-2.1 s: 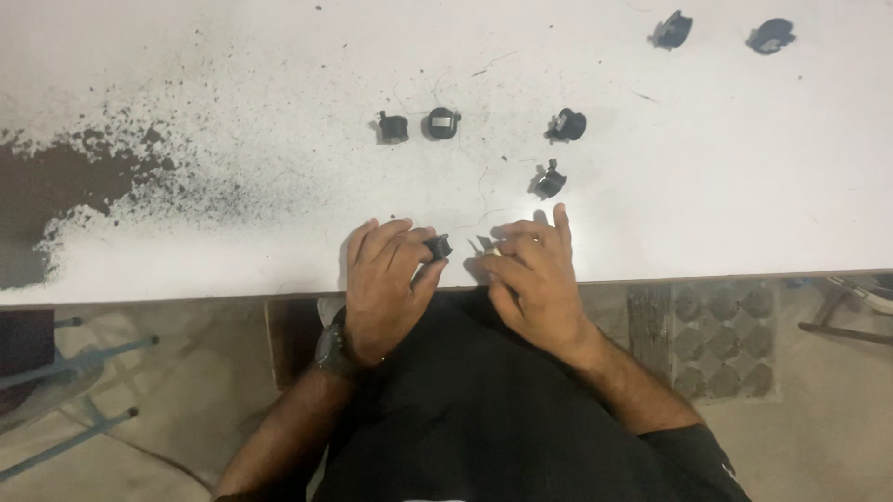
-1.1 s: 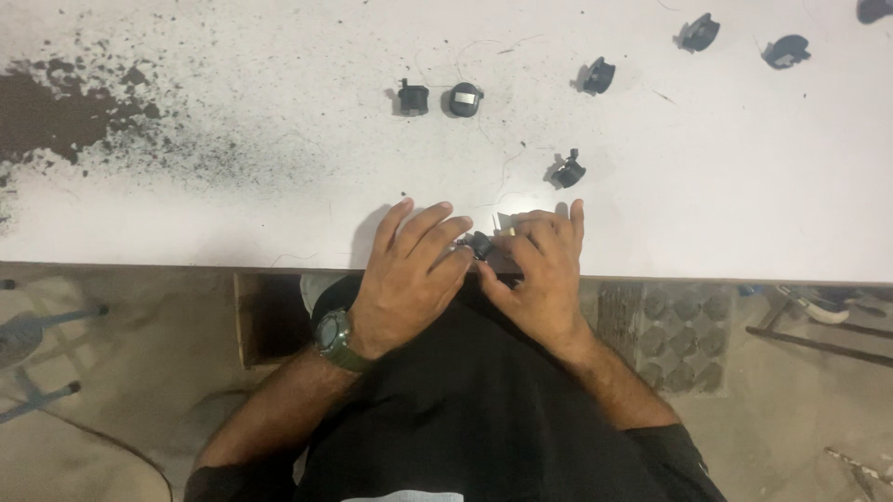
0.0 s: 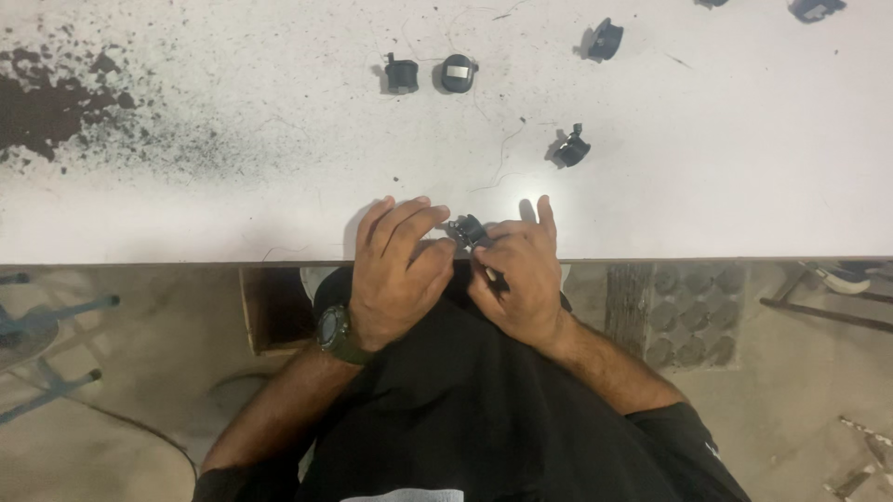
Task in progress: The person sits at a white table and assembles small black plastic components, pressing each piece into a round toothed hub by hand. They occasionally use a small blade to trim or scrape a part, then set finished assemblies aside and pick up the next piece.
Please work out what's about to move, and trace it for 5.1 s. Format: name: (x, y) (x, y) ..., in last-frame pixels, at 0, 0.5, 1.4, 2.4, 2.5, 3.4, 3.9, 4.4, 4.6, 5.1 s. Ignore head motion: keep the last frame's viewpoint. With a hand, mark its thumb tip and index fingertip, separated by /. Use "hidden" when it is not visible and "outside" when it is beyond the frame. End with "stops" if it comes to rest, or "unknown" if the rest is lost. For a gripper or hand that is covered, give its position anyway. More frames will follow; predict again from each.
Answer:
small blade with taped handle: (484, 269) (485, 271) (498, 244) (482, 220) (477, 221) (488, 276) (536, 227) (523, 205) (493, 194) (491, 201)
black plastic spool: (467, 230) (467, 232) (461, 231) (464, 243) (470, 245) (466, 242) (515, 192) (567, 159) stops
black plastic spool: (458, 72) (458, 72) (458, 72) (458, 72) (458, 72) (458, 72) (458, 72) (446, 178) (439, 224) (468, 227)
left hand: (448, 251)/(448, 248) (449, 248)/(448, 240) (445, 245)/(438, 221) (441, 266)/(444, 258) (447, 260)/(448, 251) (450, 249)/(443, 245) (455, 197)/(444, 178) (444, 187)/(446, 163) (427, 236)/(445, 203) (457, 253)/(472, 226)
right hand: (477, 263)/(481, 257) (475, 263)/(480, 260) (495, 247)/(486, 247) (456, 266)/(470, 237) (458, 270)/(471, 241) (479, 270)/(484, 259) (524, 230)/(532, 217) (525, 232)/(515, 218) (472, 250)/(475, 209) (470, 246)/(484, 220)

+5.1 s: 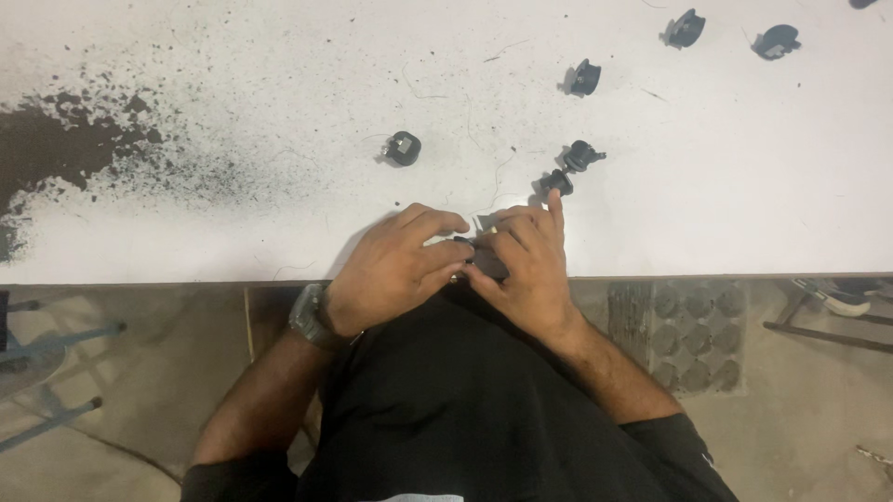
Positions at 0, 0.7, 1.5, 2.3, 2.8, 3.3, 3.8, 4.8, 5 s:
small blade with taped handle: (487, 224) (494, 281) (474, 290) (474, 295) (492, 265) (484, 236) (480, 239) (491, 294) (496, 294)
left hand: (455, 273)/(468, 248) (456, 293)/(438, 265) (441, 276)/(438, 274) (441, 272)/(441, 267) (438, 270)/(427, 246) (434, 271)/(431, 265) (432, 274)/(429, 272) (456, 274)/(443, 271) (457, 275)/(445, 272)
right hand: (468, 267)/(480, 243) (481, 282)/(485, 266) (464, 287)/(466, 279) (467, 285)/(469, 283) (493, 271)/(483, 268) (461, 276)/(468, 247) (460, 279)/(470, 253) (483, 292)/(489, 277) (488, 289)/(490, 280)

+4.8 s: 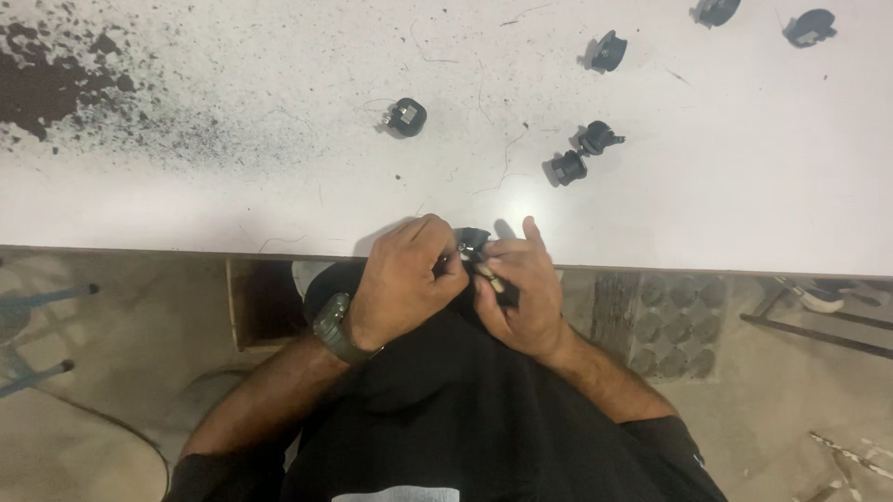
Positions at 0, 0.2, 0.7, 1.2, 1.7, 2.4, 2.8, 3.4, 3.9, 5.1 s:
small blade with taped handle: (491, 279) (495, 278) (573, 214) (414, 321) (480, 199) (481, 272) (478, 272) (479, 277) (478, 276) (474, 224)
black plastic spool: (472, 244) (476, 243) (612, 163) stops
black plastic spool: (406, 117) (406, 117) (405, 148) (405, 177) (464, 229) (464, 235) (460, 234) (457, 233) (459, 234) (450, 244)
left hand: (456, 256)/(443, 252) (457, 256)/(445, 253) (418, 162)/(421, 107) (406, 194)/(404, 163) (440, 256)/(449, 234) (446, 257)/(445, 245) (447, 256)/(450, 249) (444, 250)/(441, 248) (444, 250)/(443, 248) (421, 256)/(426, 251)
right hand: (482, 275)/(490, 261) (487, 273)/(491, 264) (556, 218)/(576, 200) (415, 321)/(417, 313) (460, 254)/(469, 215) (473, 271)/(481, 262) (468, 268)/(475, 259) (472, 272)/(477, 268) (472, 260)/(468, 261) (448, 264)/(463, 235)

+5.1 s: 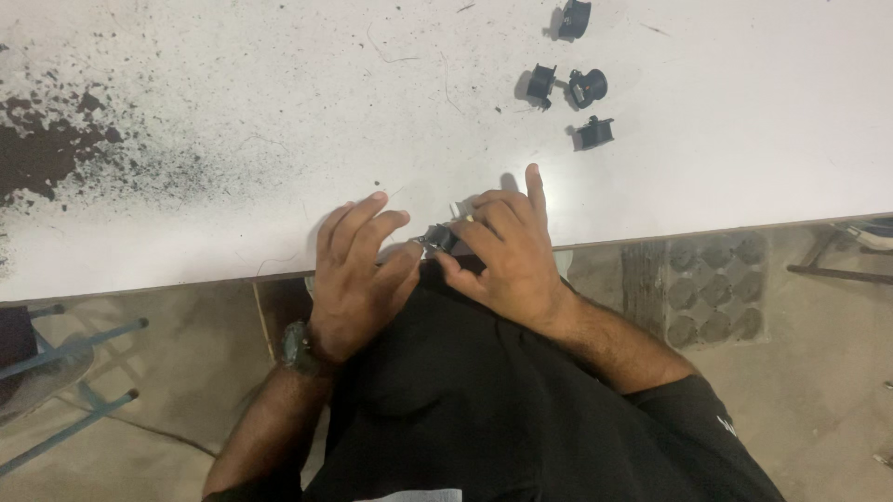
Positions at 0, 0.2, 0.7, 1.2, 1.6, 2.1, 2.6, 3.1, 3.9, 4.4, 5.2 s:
small blade with taped handle: (463, 215) (460, 218) (479, 227) (480, 271) (476, 277) (546, 235) (670, 159) (599, 126) (279, 196) (524, 168) (540, 176)
black plastic spool: (594, 132) (594, 132) (594, 132) (594, 132) (594, 132) (594, 132) outside hidden hidden hidden hidden
black plastic spool: (440, 238) (441, 242) (444, 239) (453, 242) (452, 244) (511, 195) hidden hidden hidden hidden hidden
black plastic spool: outside outside outside outside outside outside outside outside outside (116, 144) (379, 173)
left hand: (414, 254)/(415, 249) (431, 262)/(431, 248) (428, 252)/(413, 250) (438, 257)/(423, 256) (438, 259)/(425, 259) (478, 236)/(468, 218) (682, 28)/outside (478, 194)/(497, 116) outside (316, 72)/(306, 12) (392, 184)/(371, 166)
right hand: (444, 258)/(453, 227) (450, 266)/(450, 231) (465, 253)/(465, 234) (471, 266)/(471, 256) (467, 271)/(469, 261) (529, 220)/(538, 206) (658, 173)/(685, 156) (600, 134)/(602, 127) (274, 201)/(285, 205) (521, 173)/(516, 178) (535, 191)/(557, 171)

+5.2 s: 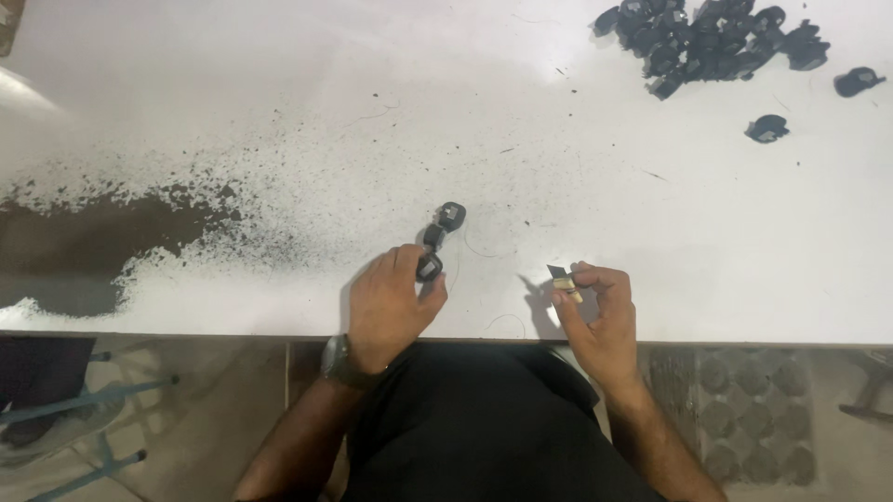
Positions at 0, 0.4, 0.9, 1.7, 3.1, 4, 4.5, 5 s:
small blade with taped handle: (562, 280) (508, 302) (496, 290) (507, 302) (498, 354) stops
black plastic spool: (428, 265) (436, 311) (460, 316) (477, 322) stops
left hand: (438, 275)/(424, 259) (421, 322)/(431, 306) (451, 327)/(456, 315) (467, 392)/(455, 355) (466, 341)/(464, 328) stops
right hand: (558, 293)/(577, 278) (519, 329)/(509, 319) (480, 344)/(478, 302) (481, 346)/(499, 317) (497, 354)/(500, 347) (491, 353)/(495, 349) (497, 353)/(500, 351) (499, 350)/(503, 344)

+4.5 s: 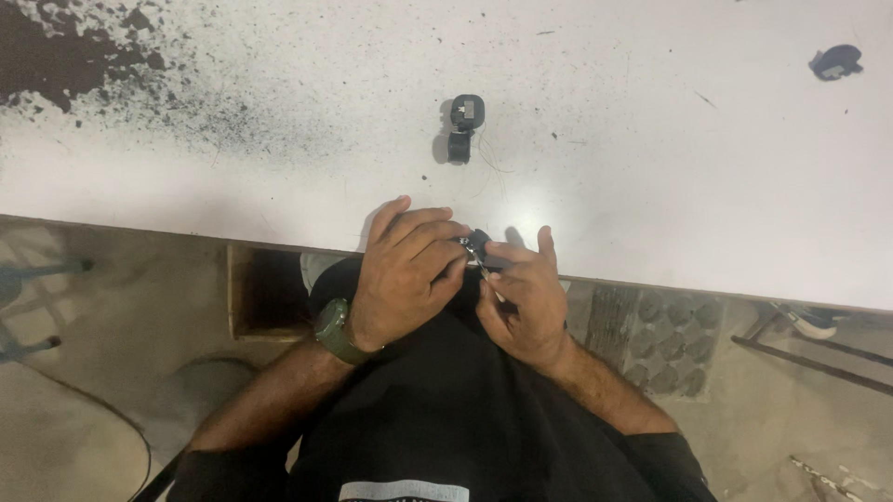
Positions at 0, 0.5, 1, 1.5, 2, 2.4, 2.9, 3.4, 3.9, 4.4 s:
small blade with taped handle: (491, 286) (496, 281) (484, 293) (487, 288) (479, 296) (478, 295) (484, 291) (487, 282) (508, 247) (487, 218)
black plastic spool: (476, 247) (476, 245) (461, 250) (467, 250) (457, 252) (459, 250) (470, 251) (474, 246) (461, 246) (456, 248)
left hand: (459, 260)/(460, 256) (459, 262)/(459, 254) (450, 271)/(448, 263) (451, 267)/(450, 259) (445, 275)/(441, 264) (448, 273)/(448, 263) (451, 266)/(455, 256) (454, 262)/(458, 253) (453, 263)/(441, 224) (445, 268)/(446, 237)
right hand: (487, 279)/(495, 279) (491, 277)/(501, 273) (474, 288)/(488, 290) (475, 283)/(490, 281) (471, 291)/(488, 292) (469, 288)/(482, 290) (477, 279)/(486, 283) (483, 271)/(488, 276) (514, 266)/(504, 260) (460, 275)/(473, 238)

